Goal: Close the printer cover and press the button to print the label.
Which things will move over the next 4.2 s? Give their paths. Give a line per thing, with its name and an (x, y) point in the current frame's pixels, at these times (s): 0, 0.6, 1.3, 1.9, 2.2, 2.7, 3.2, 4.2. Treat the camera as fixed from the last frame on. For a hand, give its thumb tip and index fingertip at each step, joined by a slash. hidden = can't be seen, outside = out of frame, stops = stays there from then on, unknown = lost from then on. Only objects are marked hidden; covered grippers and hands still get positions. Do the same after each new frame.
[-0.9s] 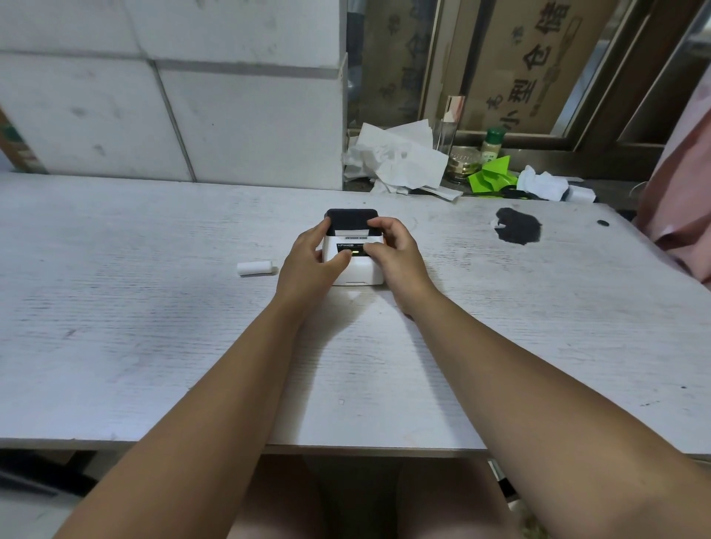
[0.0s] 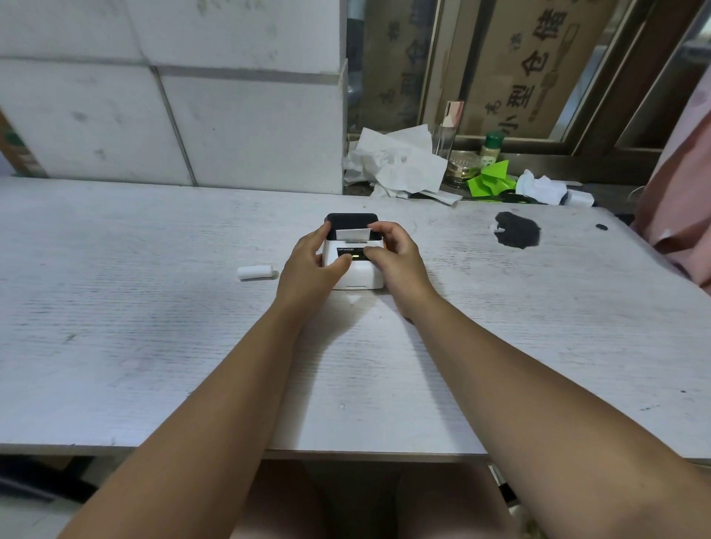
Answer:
left hand: (346, 253)/(330, 216) (346, 254)/(332, 217) (349, 254)/(336, 216) (351, 255)/(337, 219) (321, 252)/(330, 221) (320, 248)/(329, 218) (320, 248)/(331, 218) (336, 244)/(332, 219)
right hand: (363, 252)/(360, 229) (364, 252)/(361, 231) (363, 252)/(360, 228) (377, 254)/(364, 230) (378, 245)/(373, 224) (379, 246)/(373, 226) (373, 251)/(371, 227) (363, 250)/(369, 220)

